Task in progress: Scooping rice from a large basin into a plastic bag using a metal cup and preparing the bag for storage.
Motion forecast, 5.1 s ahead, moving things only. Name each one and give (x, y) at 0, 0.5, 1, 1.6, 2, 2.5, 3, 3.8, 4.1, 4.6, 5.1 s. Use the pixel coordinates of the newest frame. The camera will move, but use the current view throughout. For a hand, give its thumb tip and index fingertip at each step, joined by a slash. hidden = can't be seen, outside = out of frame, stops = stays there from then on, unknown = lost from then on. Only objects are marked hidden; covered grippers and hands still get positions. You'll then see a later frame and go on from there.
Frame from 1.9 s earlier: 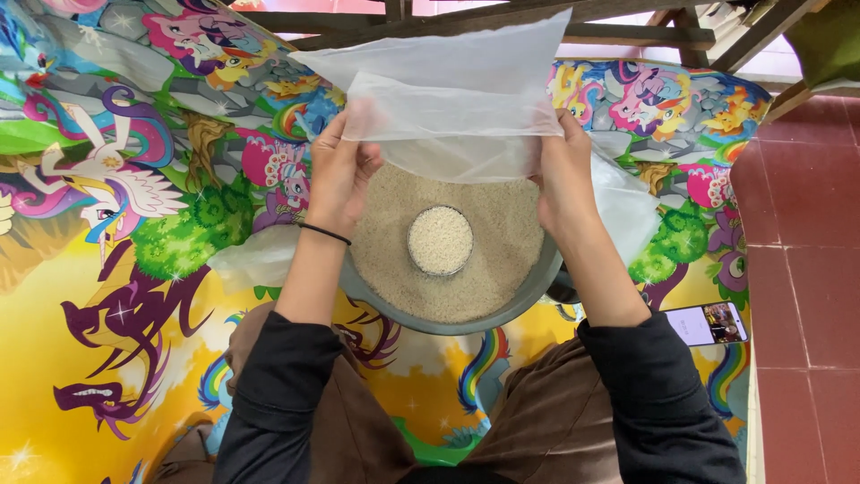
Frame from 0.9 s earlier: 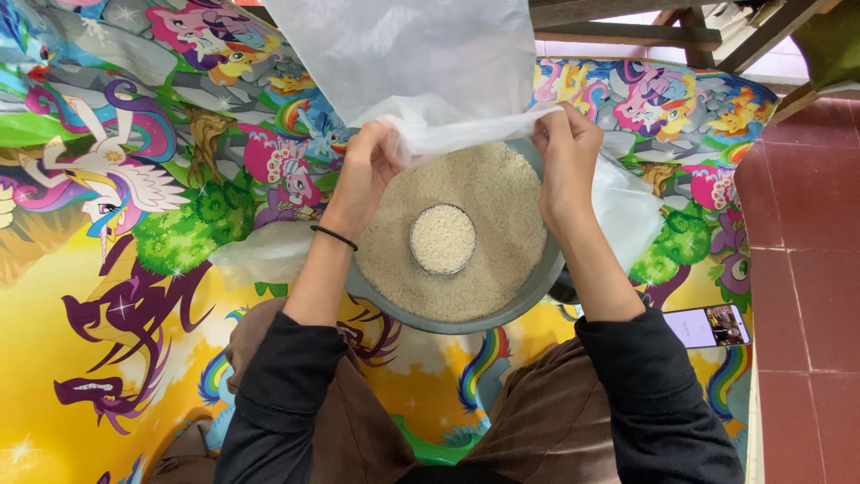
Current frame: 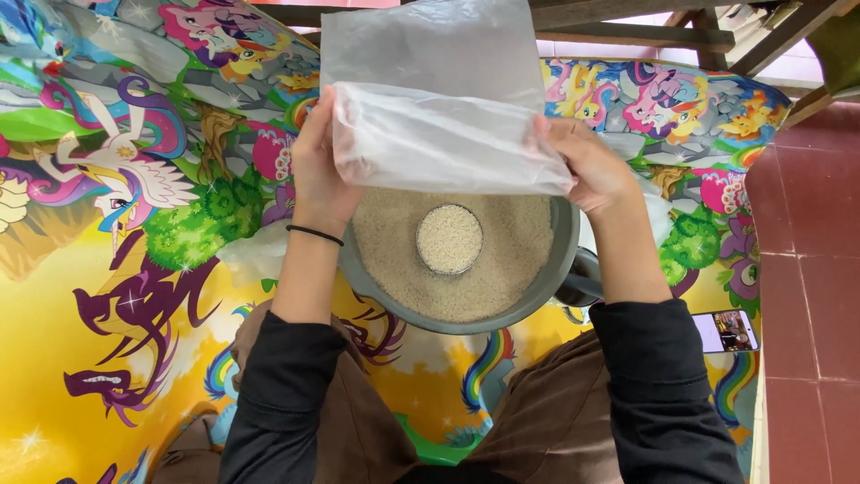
translucent plastic bag: (441, 105) (435, 87) (431, 78) (422, 95) (418, 82) (447, 77) (446, 80) (448, 89) (465, 91) (459, 83) (437, 76)
left hand: (323, 101)/(349, 95) (400, 146)/(358, 72) (371, 133)/(331, 60) (326, 92)/(309, 126) (315, 103)/(290, 76) (346, 133)/(325, 77) (340, 101)/(317, 101) (363, 119)/(361, 94) (385, 127)/(369, 99) (344, 117)/(340, 94) (369, 109)/(344, 73)
right hand: (542, 122)/(536, 150) (503, 146)/(531, 94) (514, 130)/(525, 113) (529, 130)/(533, 105) (549, 101)/(557, 80) (573, 91)/(608, 55) (574, 109)/(578, 110) (569, 104)/(581, 98) (586, 135)/(598, 106) (538, 130)/(537, 150) (528, 111)/(550, 102)

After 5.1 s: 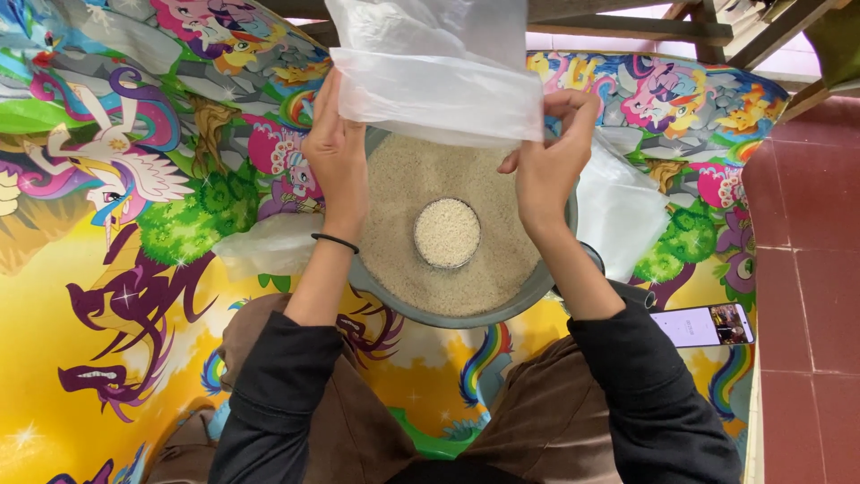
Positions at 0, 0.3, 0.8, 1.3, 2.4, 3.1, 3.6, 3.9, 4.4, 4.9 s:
translucent plastic bag: (437, 74) (452, 80) (449, 76) (446, 121) (444, 84) (448, 79) (445, 84) (447, 84) (458, 100) (453, 82)
left hand: (368, 107)/(343, 70) (399, 124)/(388, 89) (354, 119)/(356, 142) (327, 146)/(317, 187) (366, 135)/(358, 86) (329, 127)/(330, 99) (362, 145)/(353, 102) (370, 125)/(361, 92) (363, 121)/(359, 105) (359, 119)/(355, 95)
right hand: (528, 109)/(551, 101) (544, 125)/(552, 108) (549, 93)/(538, 91) (561, 126)/(562, 155) (524, 123)/(542, 66) (583, 92)/(590, 71) (560, 105)/(582, 86) (564, 128)/(573, 103) (561, 114)/(567, 101) (550, 111)/(567, 108)

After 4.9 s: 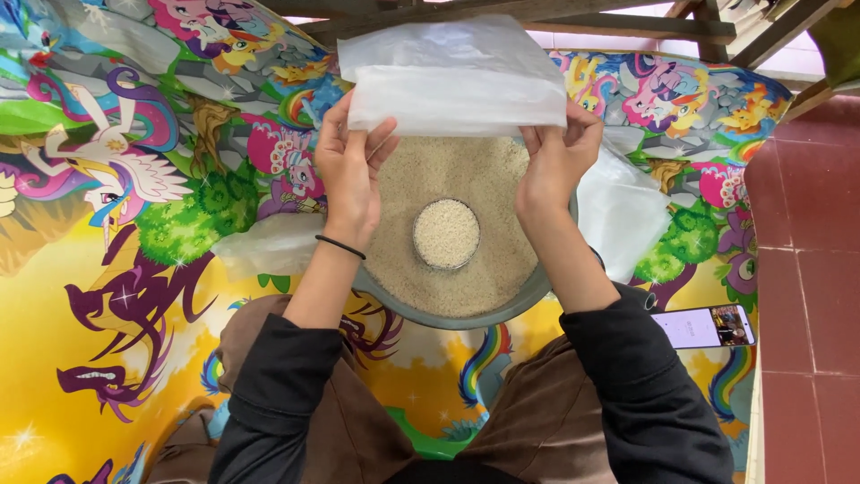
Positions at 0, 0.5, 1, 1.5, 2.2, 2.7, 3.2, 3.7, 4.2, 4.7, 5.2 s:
translucent plastic bag: (454, 81) (450, 65) (453, 66) (453, 119) (455, 88) (448, 71) (427, 70) (444, 73) (420, 81) (435, 76) (426, 76)
left hand: (359, 119)/(356, 94) (357, 109)/(357, 85) (372, 116)/(367, 82) (342, 141)/(314, 173) (424, 148)/(381, 89) (347, 103)/(318, 66) (329, 105)/(325, 100) (347, 115)/(332, 71) (340, 114)/(323, 102) (340, 122)/(373, 101) (317, 134)/(304, 73)
right hand: (551, 110)/(569, 107) (538, 102)/(539, 95) (535, 101)/(527, 114) (578, 139)/(593, 170) (513, 142)/(545, 86) (562, 90)/(579, 67) (549, 124)/(554, 122) (566, 123)/(566, 87) (515, 131)/(546, 105) (546, 116)/(551, 84) (552, 88)/(566, 74)

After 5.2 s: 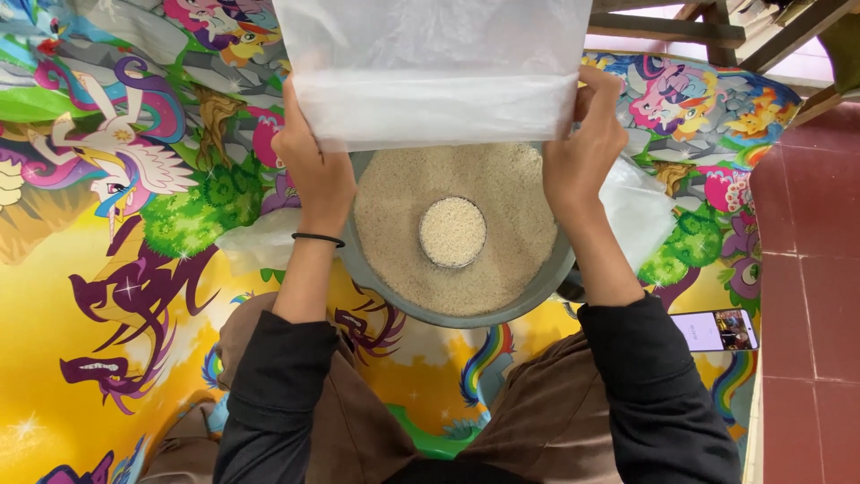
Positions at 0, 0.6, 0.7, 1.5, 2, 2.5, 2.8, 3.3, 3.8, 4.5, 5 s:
translucent plastic bag: (435, 74) (455, 74) (455, 73) (467, 75) (425, 74) (458, 69) (469, 70) (455, 73) (450, 151) (413, 74) (418, 75)
left hand: (323, 130)/(312, 68) (332, 94)/(313, 69) (337, 94)/(311, 64) (358, 142)/(349, 88) (329, 103)/(280, 64) (377, 112)/(357, 80) (386, 118)/(350, 73) (357, 122)/(372, 127) (317, 131)/(310, 172) (377, 110)/(315, 73) (358, 123)/(355, 107)
right hand: (563, 88)/(577, 75) (600, 79)/(613, 64) (590, 82)/(606, 66) (571, 106)/(587, 71) (525, 116)/(554, 81) (553, 111)/(557, 90) (566, 94)/(601, 61) (564, 91)/(556, 86) (584, 121)/(598, 169) (505, 120)/(509, 70) (538, 111)/(543, 61)

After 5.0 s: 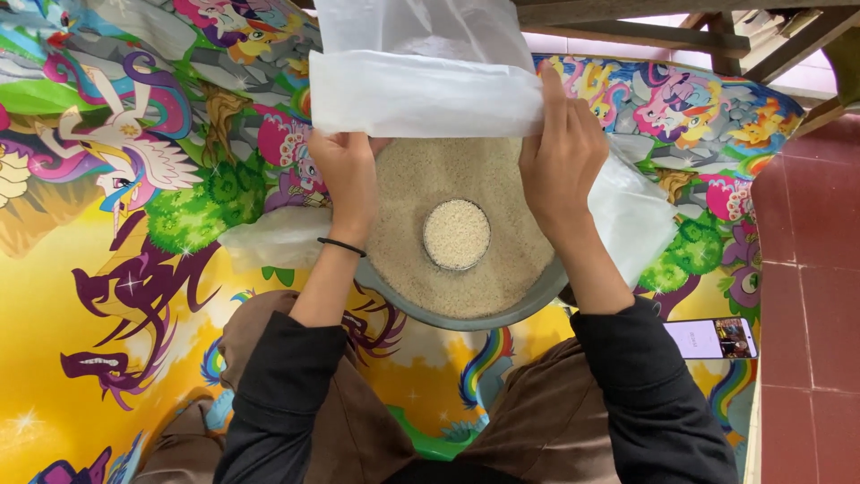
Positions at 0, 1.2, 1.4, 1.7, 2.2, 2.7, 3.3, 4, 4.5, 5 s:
translucent plastic bag: (425, 75) (460, 101) (461, 105) (462, 117) (420, 141) (406, 148) (417, 141) (444, 136) (465, 142) (450, 113)
left hand: (364, 121)/(361, 106) (373, 135)/(352, 65) (395, 134)/(386, 83) (394, 139)/(391, 91) (448, 176)/(438, 154) (430, 221)/(418, 142) (428, 197)/(428, 142) (485, 213)/(452, 190) (435, 183)/(435, 192) (433, 146)/(370, 91)
right hand: (543, 114)/(549, 64) (554, 141)/(541, 124) (524, 135)/(536, 97) (515, 115)/(529, 128) (470, 153)/(485, 135) (445, 175)/(473, 153) (489, 156)/(492, 150) (513, 144)/(518, 139) (509, 124)/(528, 113) (514, 134)/(526, 103)

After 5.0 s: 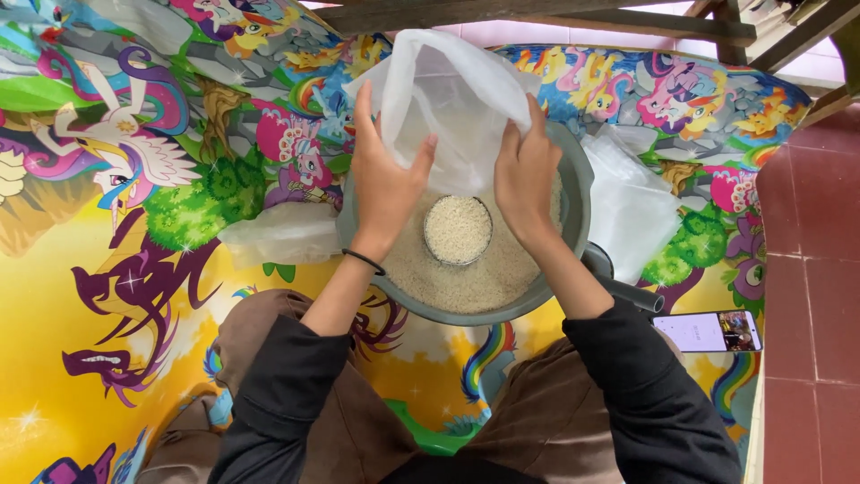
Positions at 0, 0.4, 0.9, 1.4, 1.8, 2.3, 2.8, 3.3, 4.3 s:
translucent plastic bag: (450, 108) (448, 104) (423, 103) (371, 94) (385, 105) (387, 114) (396, 121) (393, 127) (436, 213)
metal cup of rice: (458, 230) (458, 230) (458, 230) (463, 230) (463, 231) (459, 231) (453, 233) (478, 234) (520, 233)
left hand: (433, 141)/(369, 84) (390, 160)/(387, 84) (375, 145)/(334, 86) (331, 145)/(308, 92) (336, 132)/(314, 101) (335, 139)/(318, 115) (341, 140)/(330, 116) (341, 143)/(332, 118) (400, 203)/(401, 180)
right hand: (516, 129)/(528, 96) (525, 126)/(515, 134) (487, 143)/(516, 111) (496, 200)/(486, 220) (498, 190)/(478, 209) (479, 205)/(478, 220) (472, 207)/(471, 224) (503, 210)/(500, 219) (546, 200)/(534, 222)

